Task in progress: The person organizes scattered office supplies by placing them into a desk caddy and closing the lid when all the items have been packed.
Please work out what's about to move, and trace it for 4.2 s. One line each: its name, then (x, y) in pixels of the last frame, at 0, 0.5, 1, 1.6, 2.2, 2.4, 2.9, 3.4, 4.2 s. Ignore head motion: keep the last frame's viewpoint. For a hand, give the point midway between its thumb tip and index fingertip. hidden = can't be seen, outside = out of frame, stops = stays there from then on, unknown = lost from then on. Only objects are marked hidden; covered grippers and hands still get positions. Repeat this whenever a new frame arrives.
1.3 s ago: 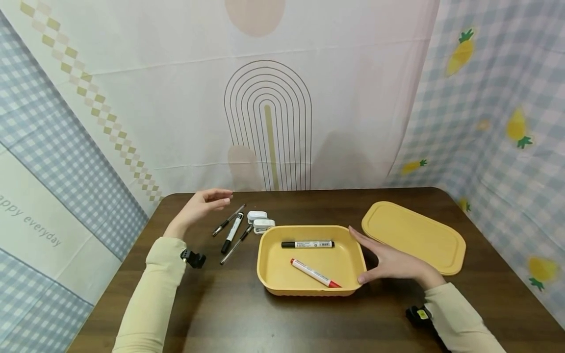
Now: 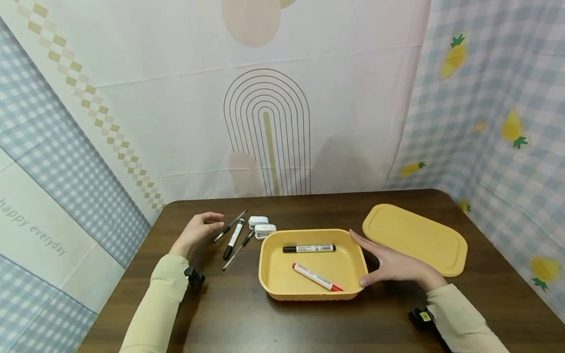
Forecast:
clear gel pen with black grip: (230, 227) (230, 227) (230, 225) (230, 226) (230, 225) (230, 225) (230, 226) (227, 223) (219, 209)
left hand: (225, 220) (228, 224) (230, 228) (229, 230) (229, 231) (228, 231) (227, 231) (225, 228) (216, 214)

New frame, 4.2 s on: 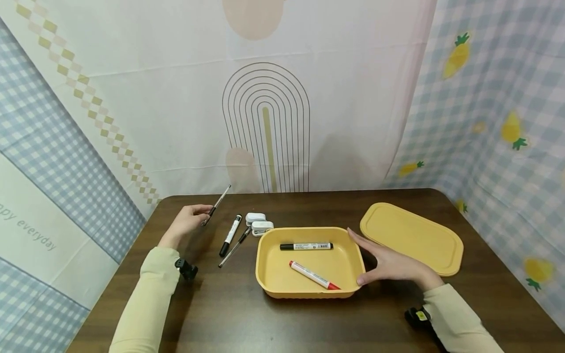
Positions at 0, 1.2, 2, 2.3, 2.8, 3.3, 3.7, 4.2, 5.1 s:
clear gel pen with black grip: (216, 206) (256, 190) (312, 191) (323, 206) (325, 228) (328, 243) (323, 245) (318, 255) (317, 264)
left hand: (212, 211) (250, 195) (301, 193) (311, 207) (313, 226) (316, 238) (315, 243) (312, 251) (311, 256)

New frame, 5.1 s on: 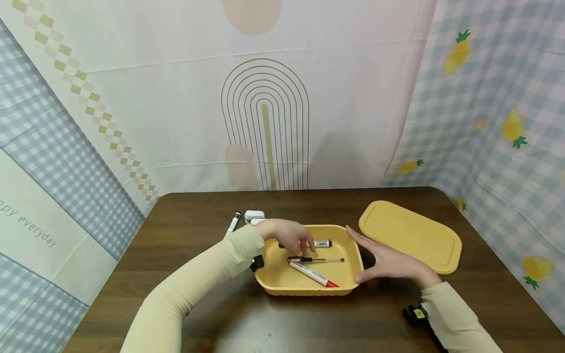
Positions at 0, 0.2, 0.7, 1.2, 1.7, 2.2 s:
left hand: (309, 252) (312, 250) (315, 233) (311, 222) (284, 197) (254, 164)

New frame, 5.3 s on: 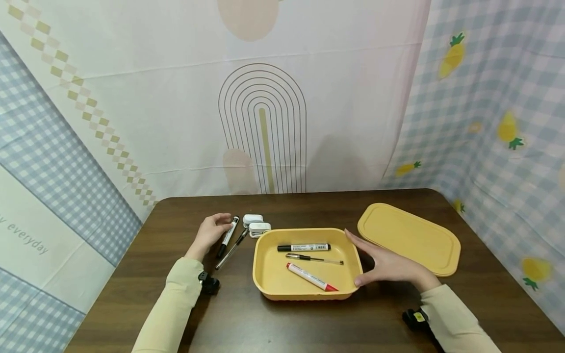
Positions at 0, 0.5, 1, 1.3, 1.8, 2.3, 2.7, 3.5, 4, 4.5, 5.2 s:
white marker with black cap: (228, 237) (228, 237) (224, 240) (224, 241) (224, 241) (219, 232) (213, 220) (226, 203) (244, 193) (262, 192) (286, 204)
left hand: (234, 220) (235, 226) (233, 231) (233, 232) (233, 231) (228, 221) (221, 208) (234, 192) (254, 184) (273, 181) (298, 194)

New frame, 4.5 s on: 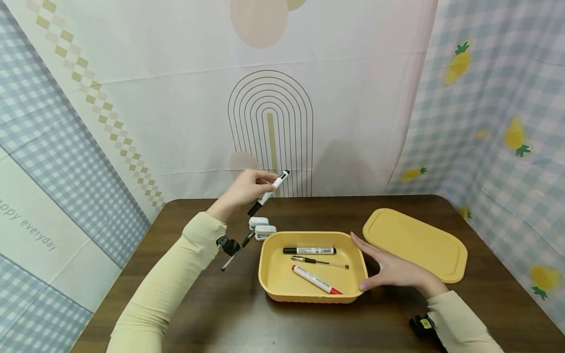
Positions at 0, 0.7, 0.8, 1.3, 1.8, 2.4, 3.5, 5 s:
white marker with black cap: (268, 193) (291, 206) (294, 207) (308, 226) (313, 237) (319, 244) (326, 254) (324, 260)
left hand: (279, 184) (303, 197) (306, 199) (322, 217) (328, 230) (333, 239) (340, 251) (337, 259)

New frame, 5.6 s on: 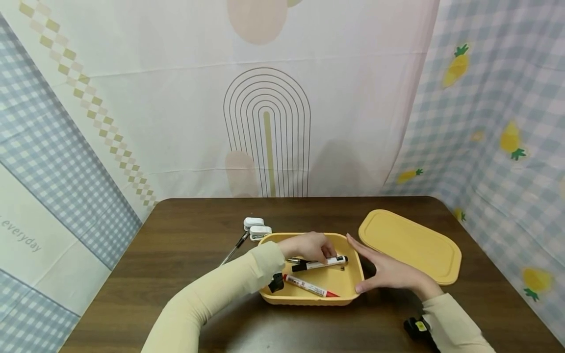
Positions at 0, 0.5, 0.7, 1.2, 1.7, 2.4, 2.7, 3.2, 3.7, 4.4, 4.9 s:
white marker with black cap: (320, 264) (320, 287) stops
left hand: (333, 260) (334, 250) (335, 246) (332, 237) (318, 223) (296, 210) (283, 207) (259, 201) (232, 195) (221, 202) (226, 211)

